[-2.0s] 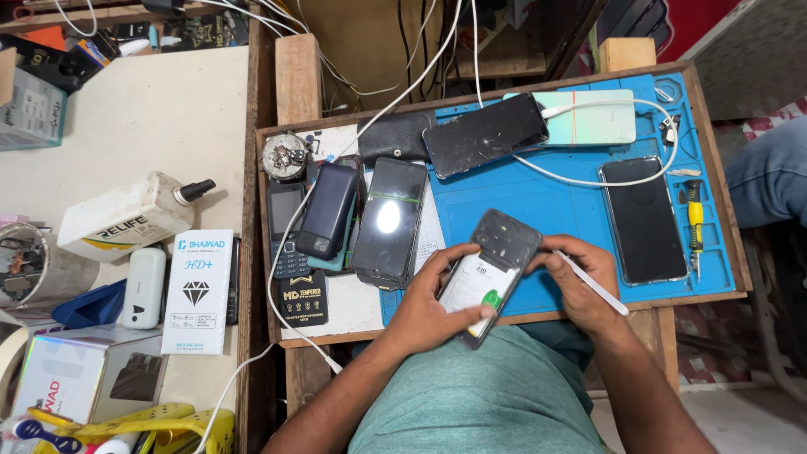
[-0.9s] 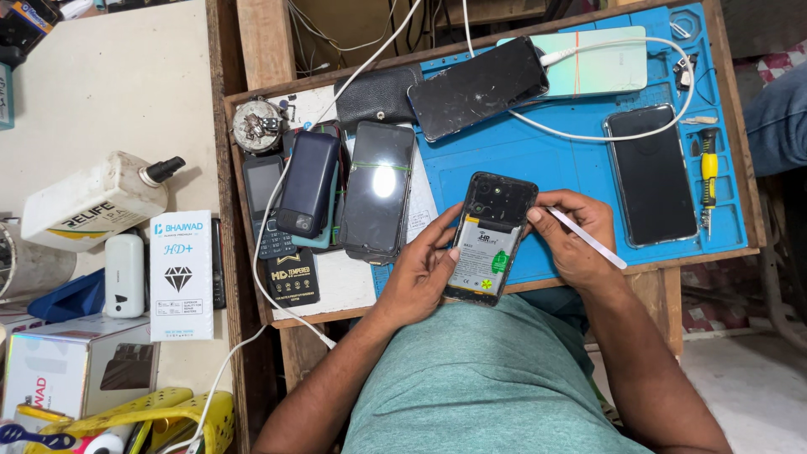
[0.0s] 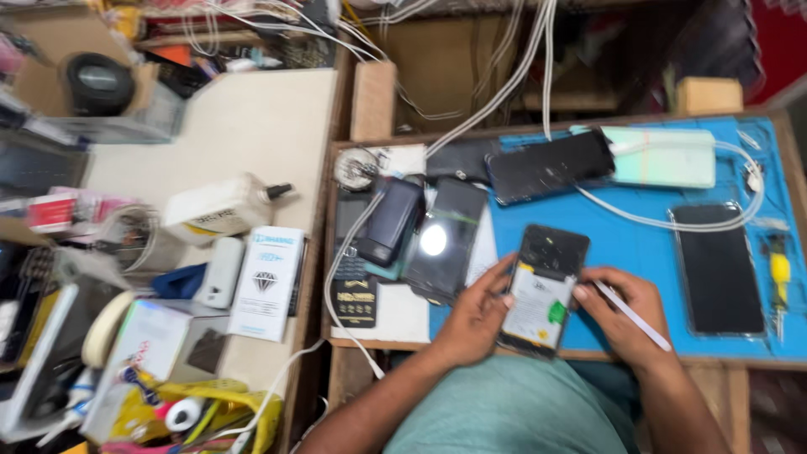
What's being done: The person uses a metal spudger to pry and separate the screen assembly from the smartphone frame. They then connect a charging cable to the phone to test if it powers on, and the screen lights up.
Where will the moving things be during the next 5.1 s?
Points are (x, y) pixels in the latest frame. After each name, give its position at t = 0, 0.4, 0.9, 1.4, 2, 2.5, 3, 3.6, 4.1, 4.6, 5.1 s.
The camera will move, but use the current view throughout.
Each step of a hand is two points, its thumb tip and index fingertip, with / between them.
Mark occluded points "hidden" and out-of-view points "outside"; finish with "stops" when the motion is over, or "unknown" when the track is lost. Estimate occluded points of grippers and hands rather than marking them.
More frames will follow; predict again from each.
left hand: (515, 299)/(517, 253) (515, 293)/(517, 246) (520, 303)/(514, 245) (530, 315)/(524, 246) (527, 311)/(522, 245) (530, 317)/(523, 249) (532, 316)/(522, 248) (532, 318)/(524, 250) (537, 327)/(521, 245) (540, 341)/(528, 252) (543, 371)/(540, 265)

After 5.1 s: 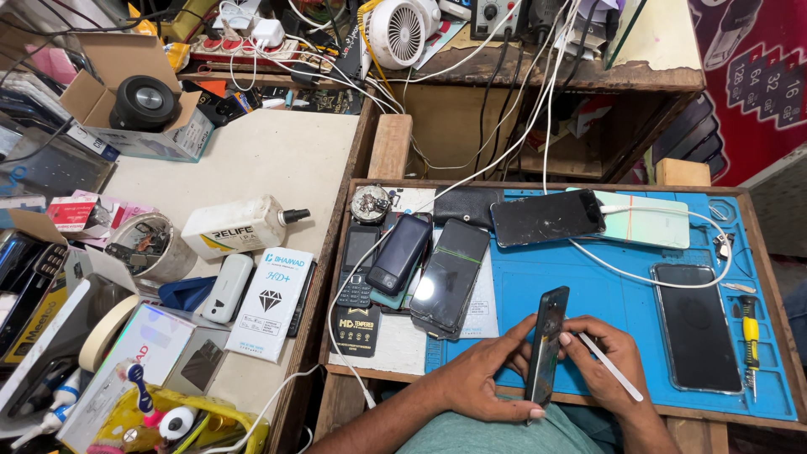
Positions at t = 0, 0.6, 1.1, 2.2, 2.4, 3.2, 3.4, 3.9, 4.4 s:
opened black smartphone frame: (547, 346) (540, 336) (550, 344) (551, 344) (566, 342) (576, 326) (583, 322) (588, 330) (609, 327)
flat metal spudger: (610, 366) (576, 367) (590, 366) (594, 372) hidden hidden hidden hidden hidden
left hand: (537, 415)/(536, 311) (540, 415)/(531, 306) (534, 381)/(538, 306) (530, 372)/(523, 317) (528, 381)/(520, 315) (539, 384)/(559, 351) (542, 394)/(561, 344) (545, 400)/(569, 353) (543, 398)/(550, 344)
right hand: (557, 332)/(549, 323) (529, 383)/(540, 321) (556, 362)/(535, 332) (567, 369)/(532, 324) (588, 366)/(544, 317) (607, 333)/(560, 291) (613, 330)/(568, 289) (631, 345)/(569, 297) (667, 341)/(587, 301)

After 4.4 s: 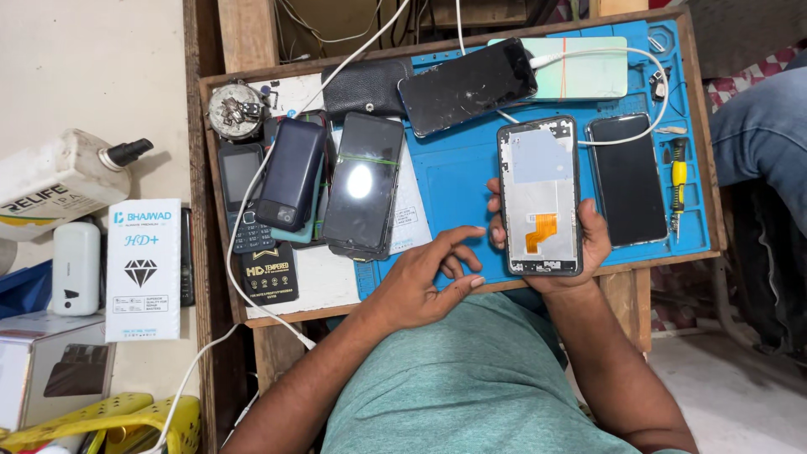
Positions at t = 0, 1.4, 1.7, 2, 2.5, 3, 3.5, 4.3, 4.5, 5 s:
opened black smartphone frame: (540, 197) (566, 253) (568, 285) (504, 191) (333, 145) (295, 142) (414, 206) (432, 231) stops
flat metal spudger: hidden hidden hidden hidden (497, 207) (504, 217) (501, 198) (497, 166) stops
left hand: (480, 284)/(481, 229) (516, 289)/(522, 253) (539, 304)/(545, 267) (490, 259)/(482, 220) (340, 169)/(364, 155) (296, 153)/(311, 147) (426, 261)/(436, 199) (457, 276)/(455, 251) (451, 266)/(448, 244) (453, 264)/(451, 241)
right hand: (597, 200)/(515, 172) (607, 214)/(579, 163) unknown

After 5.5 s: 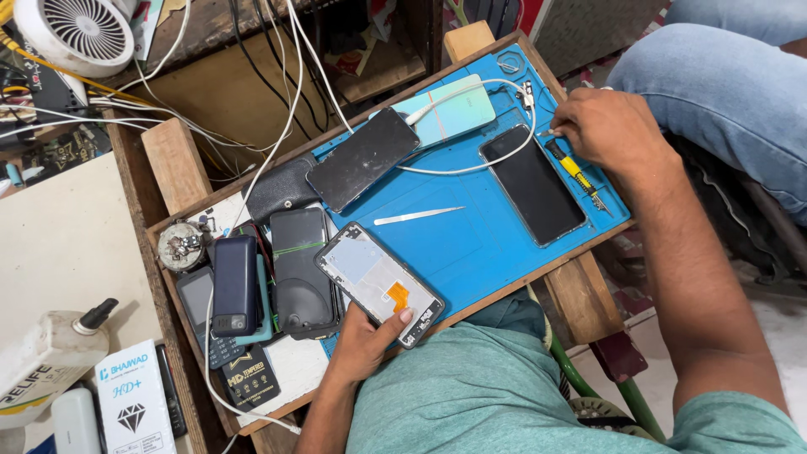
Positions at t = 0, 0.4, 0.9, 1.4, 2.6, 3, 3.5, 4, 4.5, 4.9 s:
opened black smartphone frame: (380, 284) (381, 282) (375, 285) (375, 285) (390, 276) (376, 255) (382, 249) (383, 256) (309, 261) (299, 264)
tiny metal piece: hidden hidden hidden hidden hidden hidden (454, 193) (434, 211) (433, 224) (366, 282)
left hand: (410, 311)/(408, 293) (409, 310)/(406, 289) (402, 312)/(395, 287) (401, 313)/(392, 288) (414, 304)/(414, 275) (403, 280)/(399, 249) (400, 278)/(397, 220) (415, 291)/(416, 255) (325, 288)/(314, 205) (278, 273)/(306, 217)
right hand: (558, 129)/(556, 122) (567, 125)/(570, 114) (573, 163)/(568, 156) (579, 159)/(575, 150) (549, 132)/(549, 122) (535, 143)/(540, 139) (455, 193)/(457, 187) (444, 211)/(444, 209) (439, 231)/(443, 226) (374, 282)/(377, 282)

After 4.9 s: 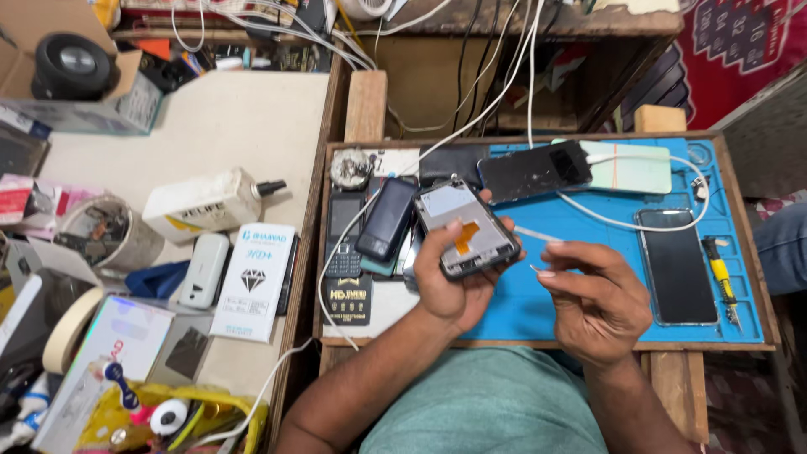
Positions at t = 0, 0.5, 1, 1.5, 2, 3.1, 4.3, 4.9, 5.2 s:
opened black smartphone frame: (465, 228) (464, 229) (463, 225) (464, 219) (458, 219) (483, 227) (470, 229) (442, 216) (446, 221)
left hand: (453, 226)/(486, 195) (452, 220)/(489, 205) (453, 215)/(485, 204) (454, 211)/(487, 201) (468, 213)/(485, 200) (497, 224)/(509, 214) (485, 225)/(492, 206) (461, 213)/(467, 188) (443, 213)/(467, 193)
right hand: (541, 272)/(548, 272) (502, 268)/(522, 268) (499, 260)/(505, 266) (495, 262)/(509, 271) (502, 258)/(514, 269) (526, 265)/(540, 275) (523, 276)/(521, 275) (567, 265)/(572, 270) (534, 272)/(550, 279)

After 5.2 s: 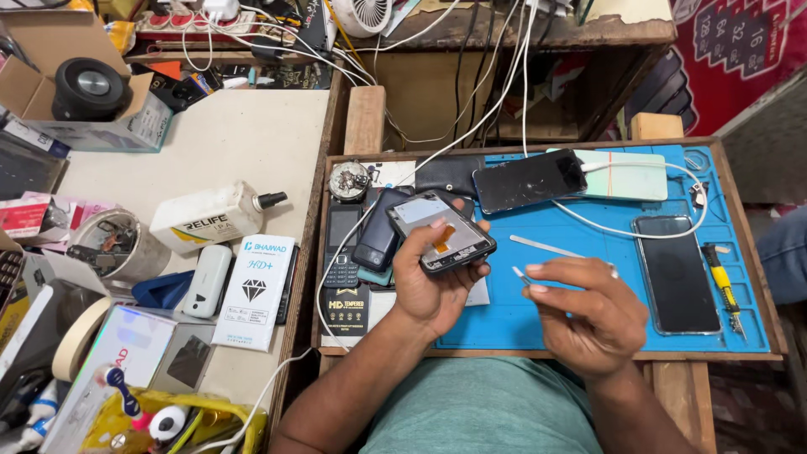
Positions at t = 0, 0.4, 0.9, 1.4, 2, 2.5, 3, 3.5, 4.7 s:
opened black smartphone frame: (439, 231) (447, 233) (450, 225) (455, 233) (453, 234) (461, 236) (460, 238) (462, 242) (513, 297)
tiny metal piece: (518, 271) hidden hidden hidden hidden hidden hidden hidden (753, 254)
left hand: (435, 223)/(460, 204) (443, 226)/(470, 208) (449, 221)/(475, 204) (454, 228)/(479, 209) (451, 230)/(480, 211) (464, 232)/(485, 209) (466, 232)/(484, 210) (471, 239)/(483, 217) (534, 333)/(529, 268)
right hand: (523, 282)/(537, 288) (488, 276)/(495, 281) (485, 272)/(490, 272) (490, 283)/(494, 284) (483, 287)/(489, 289) (499, 287)/(505, 291) (505, 286)/(508, 291) (505, 288)/(507, 296) (770, 248)/(779, 238)

